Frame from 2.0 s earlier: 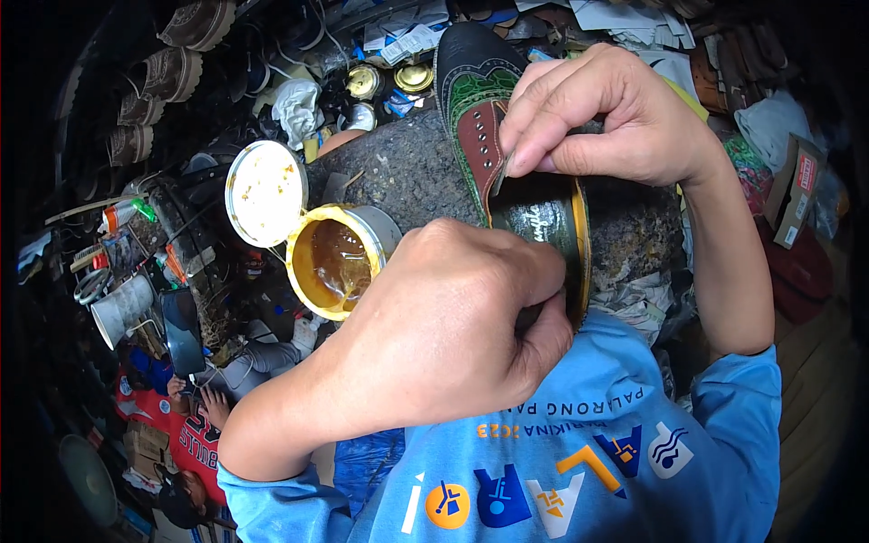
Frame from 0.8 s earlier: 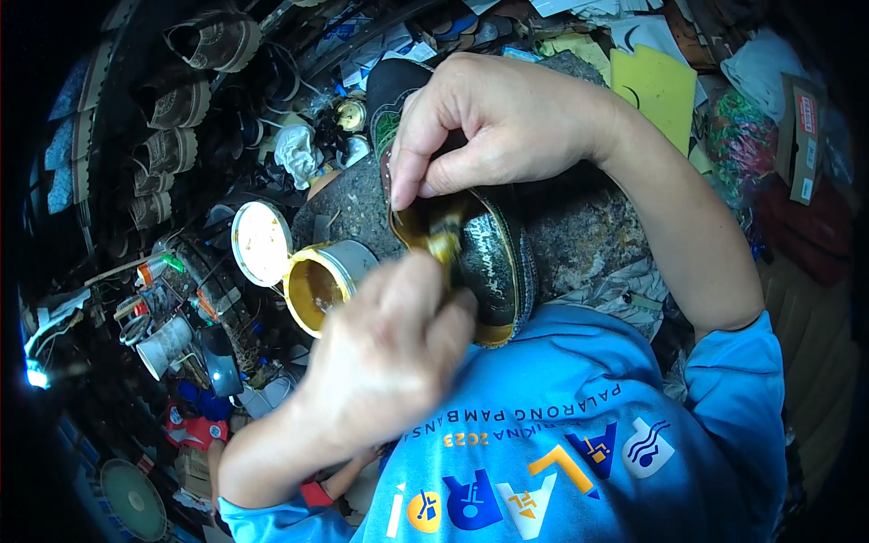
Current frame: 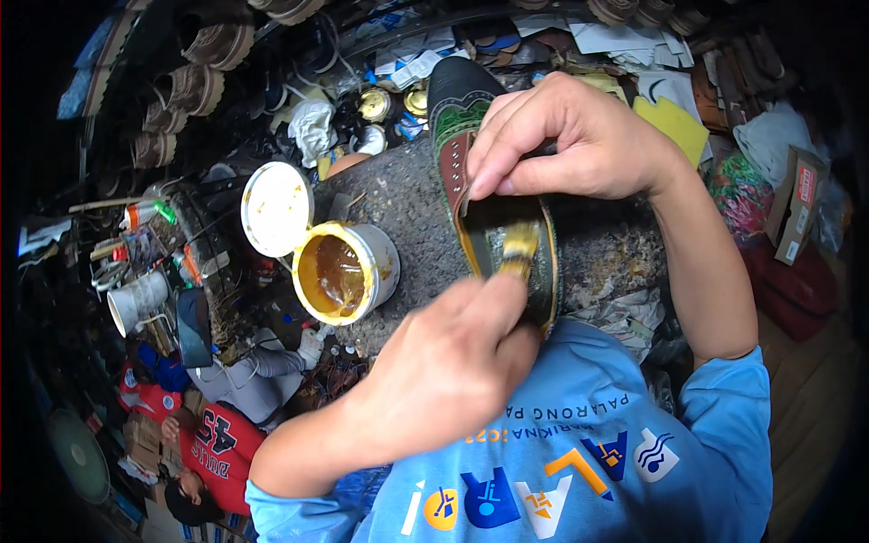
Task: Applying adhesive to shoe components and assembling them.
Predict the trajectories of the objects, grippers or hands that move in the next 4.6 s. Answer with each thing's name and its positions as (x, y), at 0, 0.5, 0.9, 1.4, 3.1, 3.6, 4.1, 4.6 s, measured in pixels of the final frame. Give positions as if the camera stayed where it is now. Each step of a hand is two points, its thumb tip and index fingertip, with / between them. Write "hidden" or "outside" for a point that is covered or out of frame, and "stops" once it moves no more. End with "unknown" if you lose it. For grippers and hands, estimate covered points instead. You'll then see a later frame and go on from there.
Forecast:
yellow glue brush: (515, 263) (498, 257) (385, 371) (313, 266) (283, 288) stops
rectangular metal adhesive can: hidden hidden hidden hidden (385, 377) (404, 350) (392, 356) (353, 409)
left hand: (505, 358)/(527, 337) (490, 346)/(507, 312) (323, 484)/(300, 440) (312, 322)/(299, 306) (353, 362)/(351, 366) (426, 352)/(404, 375) (410, 360)/(395, 385) (372, 422)/(337, 422)
right hand: (508, 187)/(477, 191) (495, 188)/(465, 189) (508, 185)/(480, 161) (518, 343)/(549, 326) unknown

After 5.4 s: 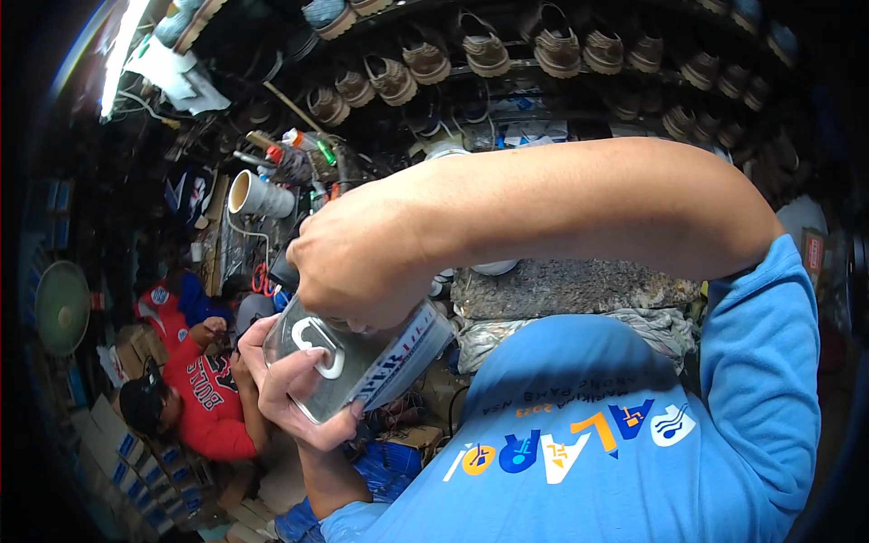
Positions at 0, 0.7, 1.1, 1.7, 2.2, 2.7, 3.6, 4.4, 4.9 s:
rectangular metal adhesive can: (356, 356) (396, 302) (416, 289) (413, 292) (405, 303) (388, 310) (267, 364) (353, 341) (358, 365)
round metal can cap: (368, 339) (347, 123) (464, 172) (473, 173) (460, 199) (451, 224) (512, 224) (368, 264) (334, 330)
left hand: (361, 411)/(315, 353) (386, 375)/(367, 314) (397, 361)/(390, 292) (398, 363)/(381, 289) (393, 369)/(382, 295) (389, 381)/(363, 309) (250, 503)/(158, 392) (356, 411)/(301, 348) (369, 411)/(320, 369)
right hand: (371, 313)/(362, 294) (390, 155)/(336, 132) (487, 189)/(456, 172) (494, 193)/(487, 182) (491, 211)/(478, 206) (477, 231)/(459, 231) (529, 244)/(516, 231) (413, 280)/(388, 271) (366, 313)/(337, 313)

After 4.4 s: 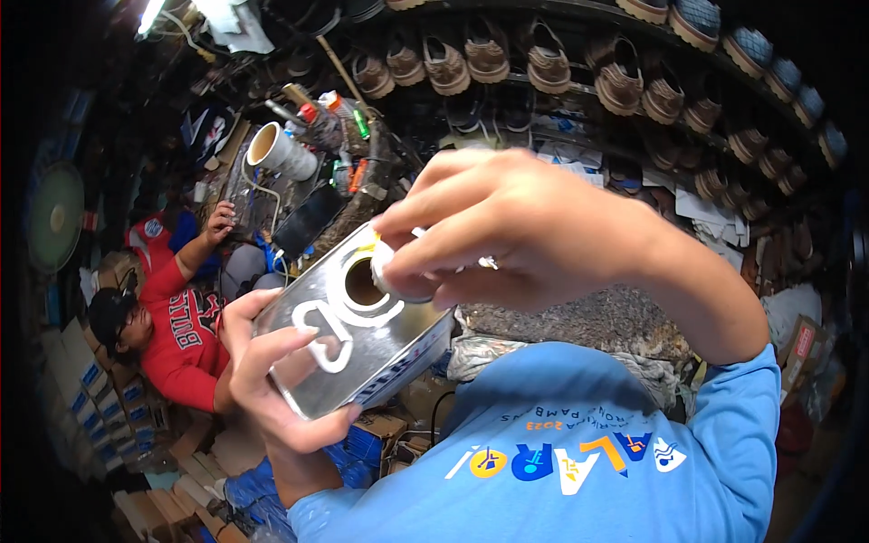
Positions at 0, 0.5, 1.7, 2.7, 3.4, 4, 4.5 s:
yellow glue brush: (490, 229) (490, 229) (490, 229) (490, 229) (490, 229) (489, 216) (457, 204)
rectangular metal adhesive can: (356, 333) (354, 351) (417, 384) hidden (453, 377) hidden hidden
round metal can cap: (405, 269) (337, 317) hidden hidden hidden hidden hidden
left hand: (352, 410)/(307, 337) (355, 404)/(312, 352) (417, 372)/(395, 368) (337, 18)/(336, 27) (474, 252)/(472, 228) (460, 238)/(459, 213) (407, 216)/(407, 200)
right hand: (448, 295)/(426, 281) (375, 307)/(345, 301) outside (703, 342)/(711, 334) (696, 319)/(682, 285) (681, 300)/(704, 288) (679, 308)/(703, 289)

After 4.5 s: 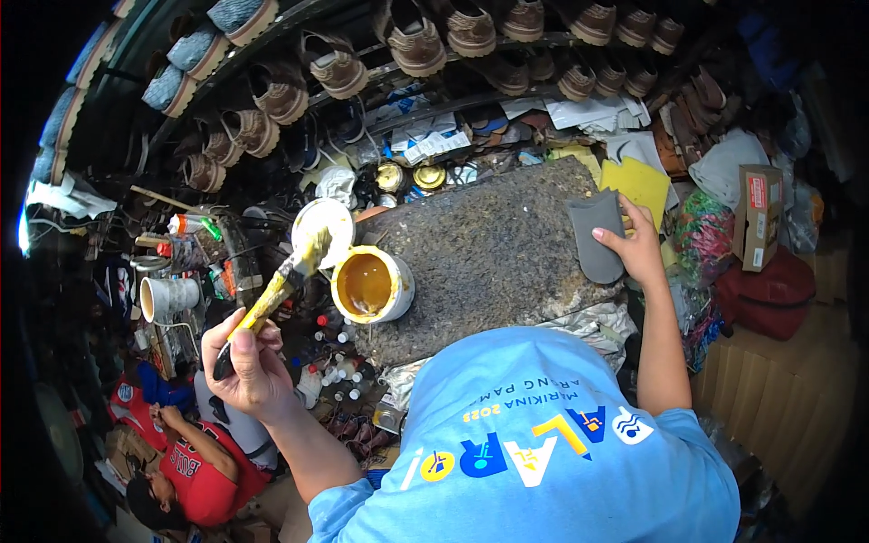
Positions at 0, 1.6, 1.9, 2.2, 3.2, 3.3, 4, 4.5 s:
yellow glue brush: (276, 292) (294, 253) (444, 248) (508, 269) (497, 228) (497, 217) (488, 199) (487, 211)
left hand: (239, 333)/(237, 314) (233, 283)/(254, 274) (421, 258)/(425, 247) (512, 279)/(512, 271) (502, 222)/(493, 222) (505, 211)/(496, 210) (496, 202)/(494, 198) (488, 222)/(484, 219)
right hand: (597, 233)/(618, 198) (519, 240)/(530, 211) (527, 290)/(533, 270) (526, 302)/(531, 284) (518, 306)/(521, 289) (518, 307)/(520, 290) (523, 309)/(527, 310) (518, 308)/(520, 288)

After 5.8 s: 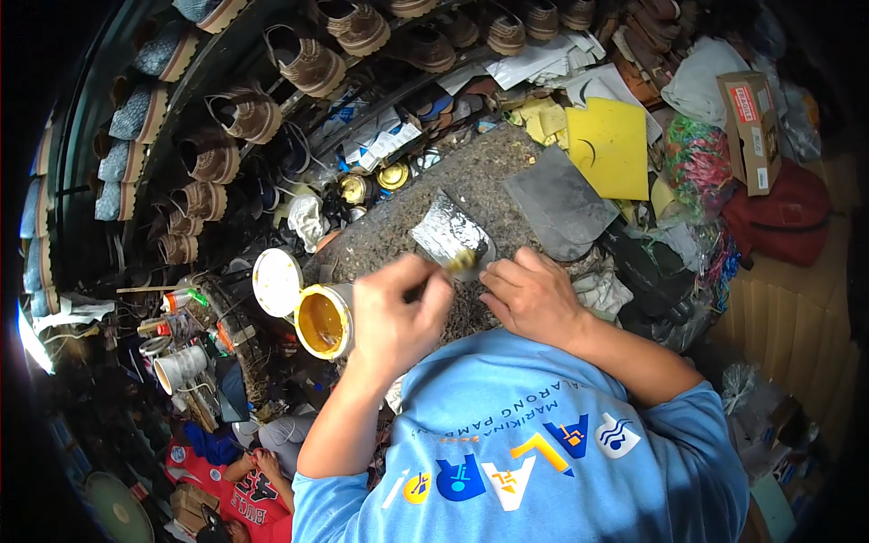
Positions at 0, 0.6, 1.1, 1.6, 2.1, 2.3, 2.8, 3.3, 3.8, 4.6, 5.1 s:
yellow glue brush: (448, 269) (458, 263) (425, 273) (424, 265) (450, 300) (439, 282) (406, 275) (408, 271) (358, 242) (354, 249) (407, 263)
left hand: (433, 267)/(430, 266) (455, 270)/(455, 263) (399, 282)/(404, 273) (415, 279)/(416, 270) (441, 312)/(444, 302) (430, 297)/(433, 285) (396, 287)/(400, 277) (395, 276)/(399, 268) (350, 256)/(353, 245) (350, 261)/(354, 254) (407, 285)/(407, 281)
right hand: (491, 302)/(489, 283) (520, 302)/(525, 297) (494, 272)/(491, 270) (486, 259)/(489, 265) stops

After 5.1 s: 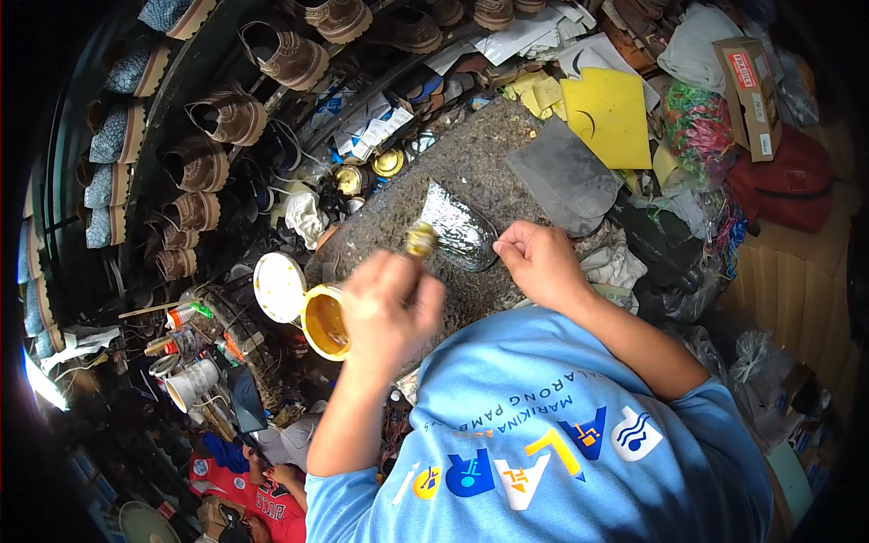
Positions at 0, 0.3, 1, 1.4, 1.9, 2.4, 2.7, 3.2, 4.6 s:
yellow glue brush: (414, 252) (420, 328) (387, 332) (380, 332) (381, 319) (374, 321) (333, 314) (317, 330) (343, 386)
gray heel pad: (456, 228) (457, 226) (482, 180) (627, 52) hidden hidden hidden hidden hidden
left hand: (416, 276)/(415, 271) (411, 356)/(409, 345) (378, 371)/(368, 353) (366, 364)/(360, 357) (370, 347)/(369, 343) (364, 345)/(361, 341) (326, 359)/(316, 354) (307, 324)/(308, 331) (290, 371)/(305, 379)
right hand: (499, 245)/(501, 249) (499, 244)/(503, 251) (565, 194)/(557, 193) (701, 111)/(650, 48) unknown

